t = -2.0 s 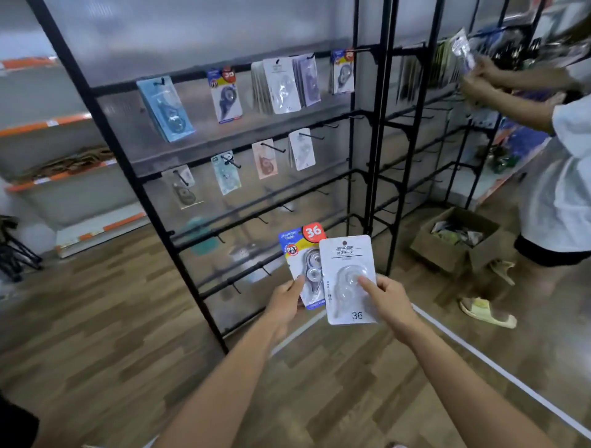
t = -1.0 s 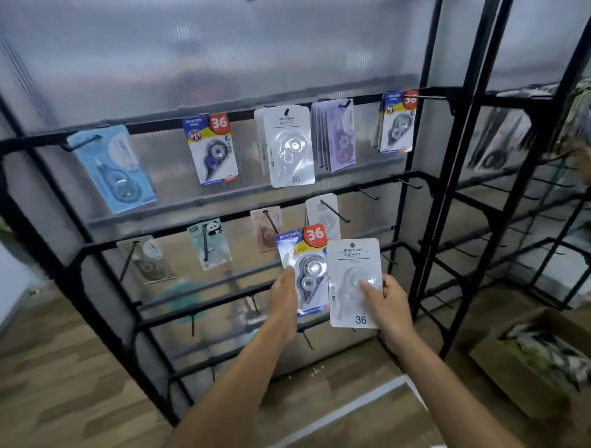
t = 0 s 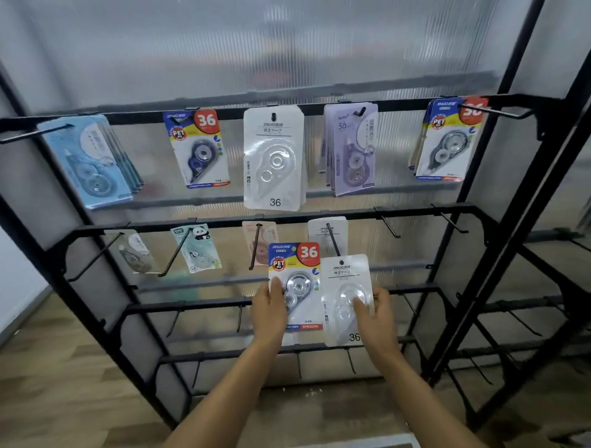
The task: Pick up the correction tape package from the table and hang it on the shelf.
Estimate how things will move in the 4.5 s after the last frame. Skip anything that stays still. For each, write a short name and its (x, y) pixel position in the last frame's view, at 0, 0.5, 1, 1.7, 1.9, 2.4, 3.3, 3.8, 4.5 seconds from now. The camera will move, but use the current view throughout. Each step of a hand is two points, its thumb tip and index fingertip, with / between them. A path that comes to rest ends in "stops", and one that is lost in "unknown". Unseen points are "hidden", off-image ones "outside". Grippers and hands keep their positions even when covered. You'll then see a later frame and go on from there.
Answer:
white correction tape package: (347, 300) (334, 256) (334, 251) (333, 243) (333, 243) (333, 243) (333, 243) (333, 243) hidden
colorful package with gray correction tape: (296, 286) (294, 264) (322, 253) (480, 180) (529, 169) (554, 160) (480, 135) (476, 142) hidden
left hand: (274, 278)/(286, 288) (275, 264)/(282, 270) (302, 250)/(312, 254) (412, 182)/(431, 196) (421, 186)/(439, 200) (431, 205)/(444, 214) (422, 207)/(420, 214) (327, 270)/(325, 251) outside
right hand: (354, 299)/(361, 292) (341, 256)/(347, 256) (371, 249)/(375, 246) (487, 166)/(508, 140) (538, 152)/(539, 129) (554, 140)/(545, 121) (466, 160)/(477, 129) (348, 259)/(336, 237) outside

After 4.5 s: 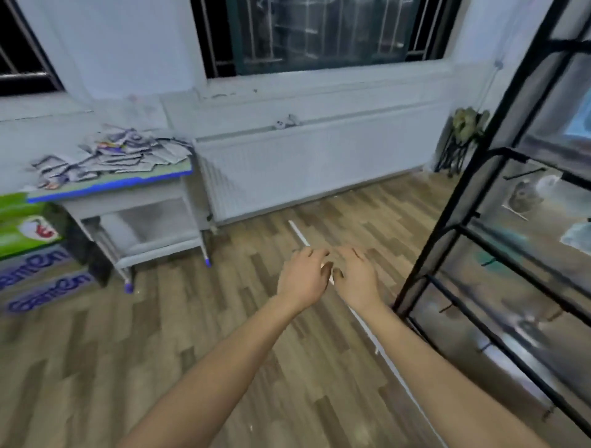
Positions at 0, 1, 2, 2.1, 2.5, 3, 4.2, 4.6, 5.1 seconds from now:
white correction tape package: hidden (168, 155) (168, 155) (166, 155) (164, 147) (173, 137) (264, 150) (324, 196) (457, 256)
colorful package with gray correction tape: hidden (178, 148) (178, 148) (177, 149) (173, 150) (181, 128) (284, 159) (344, 215) (492, 302)
left hand: (327, 261)/(327, 249) (154, 174)/(153, 164) (162, 153)/(156, 156) (163, 154)/(156, 157) (166, 150)/(166, 149) (173, 131)/(168, 128) (259, 147)/(260, 147) (314, 193)/(315, 192) (447, 249)/(448, 244)
right hand: (342, 274)/(336, 250) (168, 179)/(162, 172) (170, 148)/(180, 144) (170, 150)/(181, 147) (173, 150)/(177, 151) (177, 137)/(174, 134) (274, 162)/(277, 158) (329, 215)/(341, 214) (466, 301)/(488, 303)

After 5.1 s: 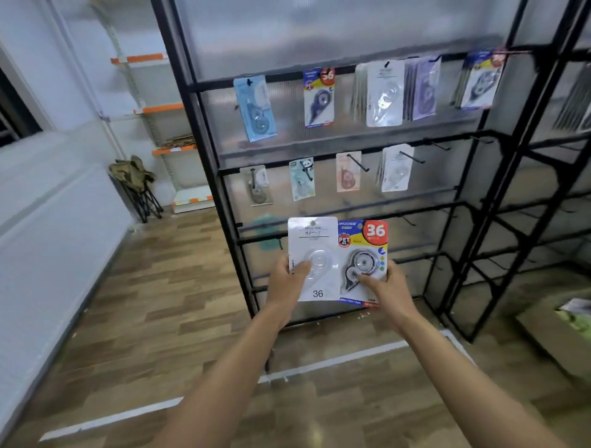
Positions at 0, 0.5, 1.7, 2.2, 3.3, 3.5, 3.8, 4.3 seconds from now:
white correction tape package: (314, 259) (386, 202) (411, 182) (399, 169) stops
colorful package with gray correction tape: (363, 261) (439, 202) (458, 160) (461, 151) (538, 80) (537, 79) (509, 80) (496, 76)
left hand: (308, 261)/(305, 258) (385, 197)/(377, 191) (409, 177)/(400, 176) (395, 168)/(384, 170) (465, 145)/(457, 137) stops
right hand: (357, 277)/(363, 264) (431, 210)/(446, 205) (452, 169)/(464, 161) (455, 161)/(469, 149) (536, 87)/(551, 66) (535, 86)/(553, 62) (511, 87)/(520, 65) (495, 103)/(517, 79)

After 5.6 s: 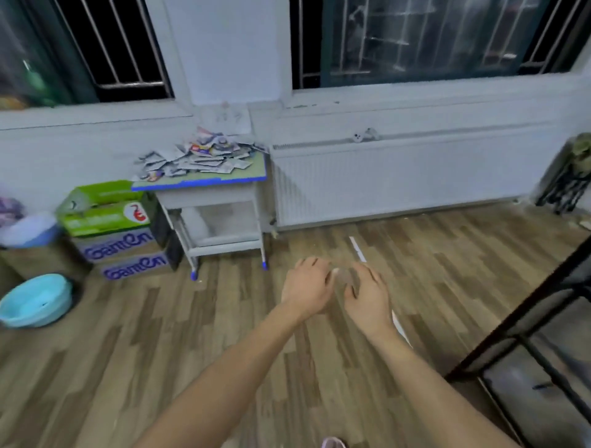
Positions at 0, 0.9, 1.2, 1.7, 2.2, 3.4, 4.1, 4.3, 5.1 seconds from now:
colorful package with purple correction tape: hidden (224, 143) (224, 143) (224, 143) (223, 141) (278, 140) (354, 201) (403, 213) outside
colorful package with purple correction tape: hidden (205, 142) (205, 142) (205, 142) (208, 141) (269, 136) (353, 190) (404, 200) outside
left hand: (335, 268)/(329, 268) (224, 172)/(219, 172) (217, 157)/(211, 156) (212, 140)/(205, 138) (210, 143)/(198, 138) (267, 137)/(265, 133) (347, 192)/(351, 185) (396, 204)/(398, 196) outside
right hand: (351, 289)/(355, 265) (238, 176)/(239, 169) (231, 160)/(233, 154) (227, 140)/(228, 138) (220, 144)/(233, 140) (272, 147)/(284, 146) (340, 216)/(361, 217) (386, 232)/(412, 234) outside

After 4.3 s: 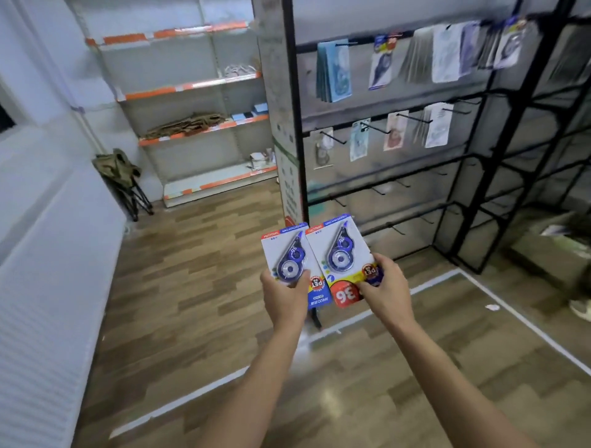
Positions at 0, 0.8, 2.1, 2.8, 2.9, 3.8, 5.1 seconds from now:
colorful package with purple correction tape: (344, 260) (428, 115) (409, 59) (389, 61) (389, 58) (392, 37) hidden
colorful package with purple correction tape: (293, 264) (346, 156) (341, 126) (339, 119) (343, 120) (367, 91) (354, 94)
left hand: (307, 271)/(282, 270) (373, 144)/(348, 143) (379, 105)/(365, 101) (382, 93)/(369, 82) (384, 94)/(364, 80) (398, 75)/(376, 65) (395, 82)/(382, 77)
right hand: (362, 285)/(369, 257) (445, 112)/(451, 99) (407, 32)/(410, 35) (391, 37)/(393, 39) (392, 39)/(399, 38) (418, 65)/(420, 60) (405, 69)/(402, 73)

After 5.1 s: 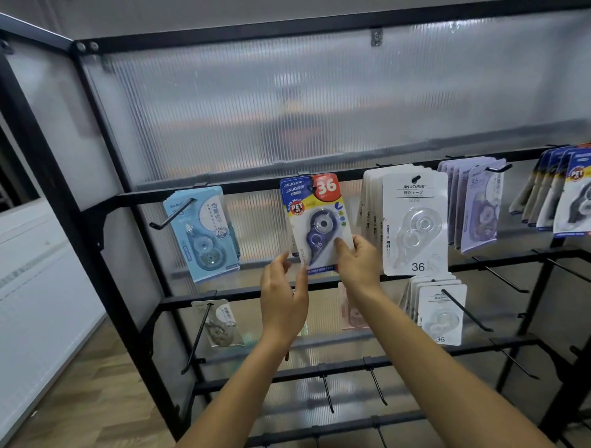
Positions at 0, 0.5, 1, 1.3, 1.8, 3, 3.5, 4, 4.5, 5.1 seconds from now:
colorful package with purple correction tape: (317, 224) (300, 221) (300, 221) hidden hidden hidden hidden hidden hidden hidden
left hand: (304, 264)/(289, 248) (280, 311)/(265, 295) outside unknown
right hand: (337, 236)/(332, 243) (320, 275)/(333, 262) outside unknown

